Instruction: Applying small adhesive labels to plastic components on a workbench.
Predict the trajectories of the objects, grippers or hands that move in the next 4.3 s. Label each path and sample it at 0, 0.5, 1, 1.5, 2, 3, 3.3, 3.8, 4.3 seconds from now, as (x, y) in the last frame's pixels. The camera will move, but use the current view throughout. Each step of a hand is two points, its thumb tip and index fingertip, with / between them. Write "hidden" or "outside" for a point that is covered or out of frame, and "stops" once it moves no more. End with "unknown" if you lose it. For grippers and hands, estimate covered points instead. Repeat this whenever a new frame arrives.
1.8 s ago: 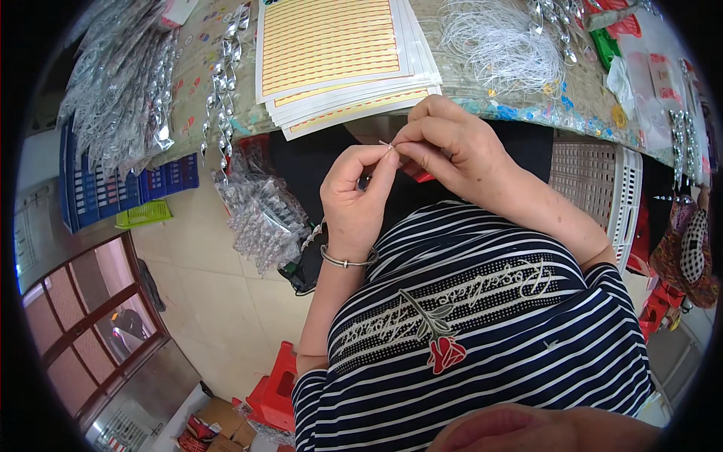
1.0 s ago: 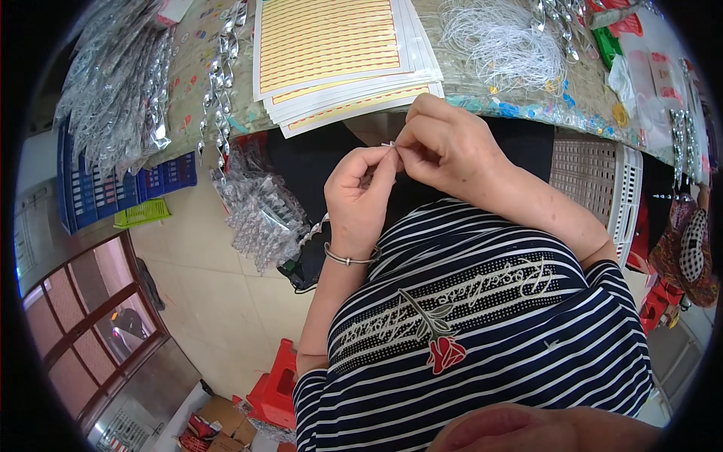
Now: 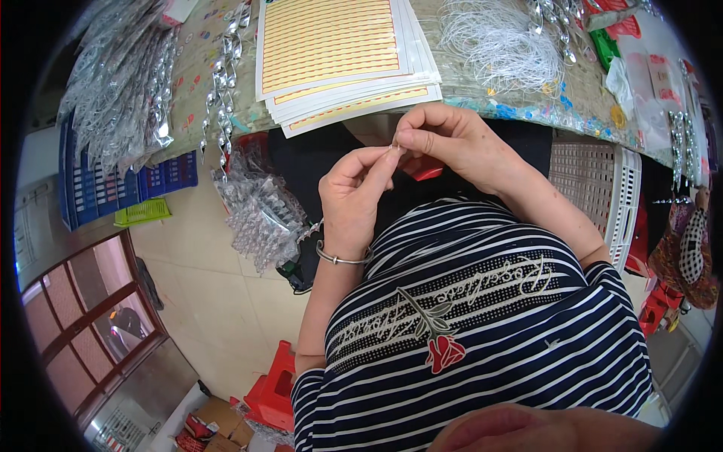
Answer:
silver spiral rod: (314, 228) (313, 231) (312, 247) (353, 210) (200, 111) (213, 86) stops
silver spiral rod: hidden hidden hidden hidden hidden outside (338, 54) (311, 88) (368, 144)
thin white string: (395, 146) (405, 159) (408, 178) (389, 125) (199, 35) hidden hidden hidden hidden
left hand: (392, 159)/(395, 151) (396, 174)/(401, 166) (392, 200)/(397, 194) (360, 228)/(361, 215) (212, 130)/(212, 136) (195, 71)/(181, 65) (309, 18)/(302, 9) (315, 74)/(326, 70) (376, 151)/(381, 130)
right hand: (403, 138)/(399, 144) (415, 115)/(413, 128) (406, 140)/(415, 145) (395, 48)/(401, 62) outside outside (374, 158)/(361, 150) (433, 73)/(422, 55) (465, 28)/(476, 26)

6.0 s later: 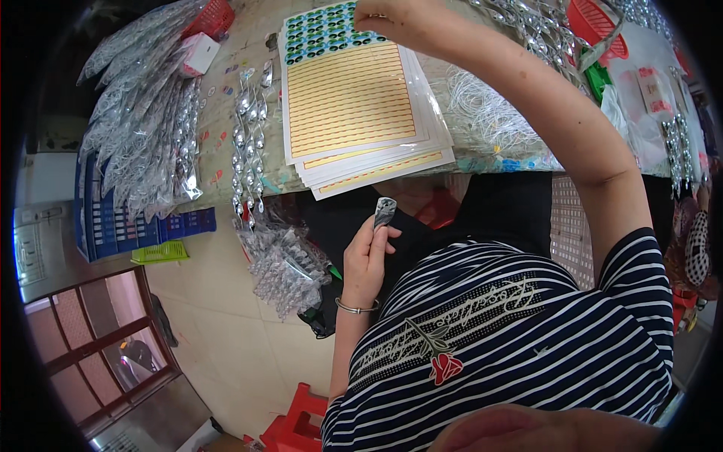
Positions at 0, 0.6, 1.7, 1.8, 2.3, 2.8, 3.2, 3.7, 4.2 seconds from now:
silver spiral rod: hidden (354, 226) (398, 208) (396, 206) (370, 184) (363, 167) (362, 160) (368, 159) (370, 159)
thin white string: hidden hidden hidden hidden (407, 177) (389, 144) (374, 134) stops
right hand: (362, 28)/(365, 24) (374, 63)/(379, 67) (459, 194)/(444, 172) (439, 212)/(426, 196) (420, 170)/(416, 178) (407, 143)/(405, 144) (395, 139)/(391, 131) stops

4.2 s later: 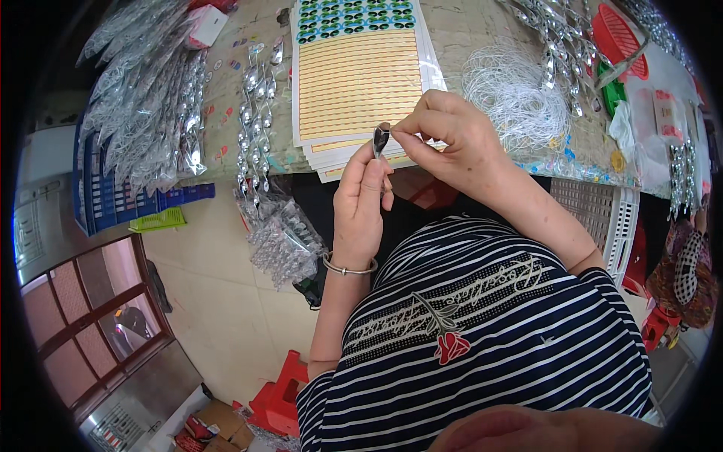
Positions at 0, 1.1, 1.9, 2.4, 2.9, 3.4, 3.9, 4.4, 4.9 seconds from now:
silver spiral rod: (378, 153) (373, 154) (373, 156) (378, 156) (384, 159) (389, 173) (319, 254) (310, 269) (326, 246)
thin white string: (387, 131) (384, 129) (387, 145) (388, 143) (388, 143) (396, 161) (403, 178) (409, 192) (425, 176)
left hand: (373, 162)/(380, 141) (371, 168)/(369, 136) (370, 171)/(366, 137) (374, 169)/(359, 136) (382, 176)/(378, 141) (388, 186)/(391, 153) (398, 181)/(403, 166) (370, 209)/(372, 203) (413, 189)/(419, 180)
right hand: (405, 137)/(405, 131) (397, 147)/(397, 130) (398, 150)/(402, 143) (399, 150)/(403, 144) (400, 150)/(401, 142) (400, 148)/(395, 140) (394, 165)/(392, 168) (457, 176)/(452, 169) (437, 169)/(438, 169)

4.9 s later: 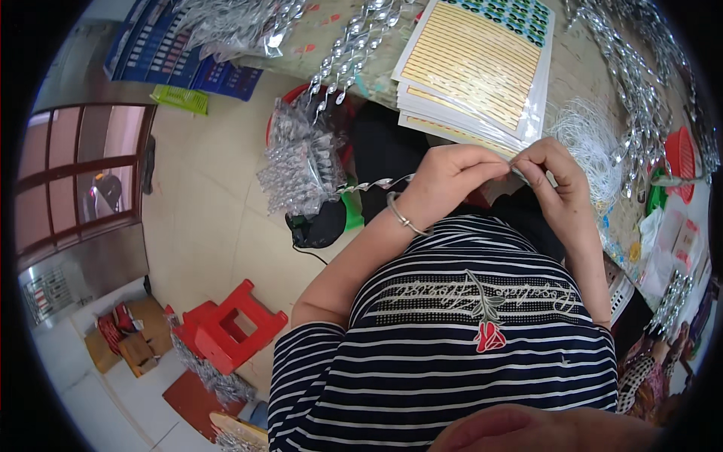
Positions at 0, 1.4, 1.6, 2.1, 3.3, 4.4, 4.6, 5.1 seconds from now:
silver spiral rod: (382, 183) (402, 181) stops
thin white string: (511, 167) (504, 157) (502, 158) (502, 160) (514, 158) (496, 150) (498, 150) (490, 151)
left hand: (493, 172)/(500, 168) (498, 170)/(504, 167) (497, 173)/(503, 170) (496, 172)/(502, 169) (492, 164)/(496, 157) (488, 153)/(491, 152) (489, 152)/(489, 153) (489, 157)/(491, 161)
right hand: (526, 167)/(525, 167) (515, 152)/(511, 149) (512, 152)/(507, 149) (510, 147)/(503, 147) (526, 155)/(528, 152) (499, 171)/(504, 160) (508, 157)/(513, 152) (496, 143)/(495, 148)

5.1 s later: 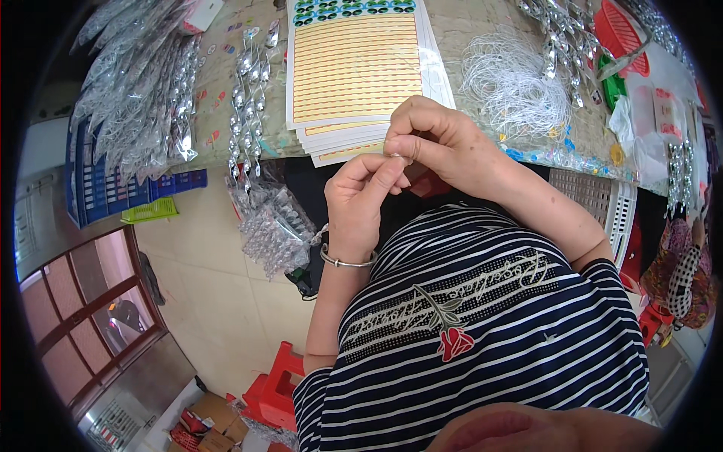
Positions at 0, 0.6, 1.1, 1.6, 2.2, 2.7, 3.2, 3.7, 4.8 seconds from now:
silver spiral rod: (321, 234) (321, 230) (325, 219) (320, 230) (321, 231) (317, 232) (321, 243) (355, 187) (240, 82)
thin white string: (393, 156) (391, 150) (396, 148) (392, 149) (396, 153) (403, 152) (424, 165) (417, 125) hidden
left hand: (395, 163)/(401, 164) (395, 162)/(395, 158) (397, 164)/(395, 155) (385, 156)/(389, 153) (391, 165)/(394, 158) (393, 166)/(395, 157) (407, 192)/(414, 185) (349, 206)/(355, 193) (242, 90)/(224, 78)
right hand: (395, 145)/(398, 149) (411, 154)/(405, 145) (408, 158)/(405, 147) (401, 149)/(405, 147) (402, 161)/(393, 153) (406, 125)/(403, 139) (493, 53)/(487, 63) (454, 55)/(451, 68) outside

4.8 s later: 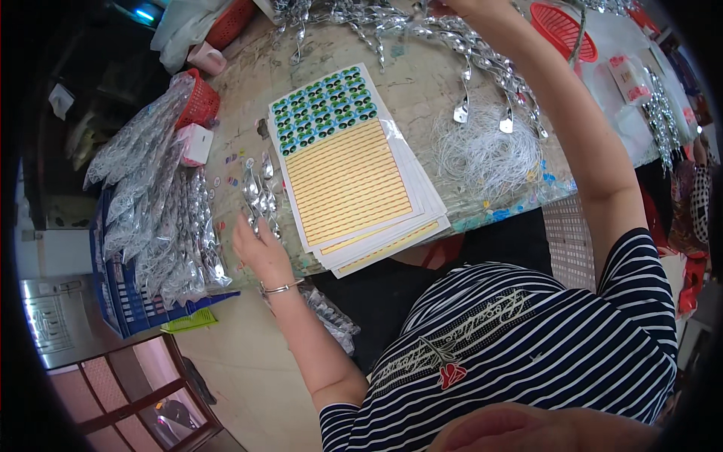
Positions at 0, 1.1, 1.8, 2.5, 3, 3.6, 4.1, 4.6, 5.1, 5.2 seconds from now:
silver spiral rod: (253, 215) (260, 240) stops
silver spiral rod: hidden (339, 248) (354, 230) (326, 226) (299, 233) (338, 241) (353, 250) (351, 258) (369, 271) (375, 273)
thin white string: hidden hidden hidden hidden hidden (360, 193) (373, 202) (387, 211) (401, 220) (396, 223)
left hand: (257, 223)/(239, 214) (343, 240)/(349, 226) (374, 219)/(360, 200) (359, 213)/(359, 207) (325, 215)/(327, 212) (365, 225)/(363, 220) (375, 239)/(370, 230) (391, 240)/(390, 234) (367, 237)/(363, 209) (371, 241)/(363, 209)
right hand: outside (395, 168)/(394, 158) (400, 151)/(400, 153) (428, 139)/(426, 140) (440, 116)/(436, 114) (370, 216)/(358, 209) (414, 147)/(403, 167) (400, 254)/(397, 255) (417, 218)/(413, 218) (414, 219)/(410, 219)

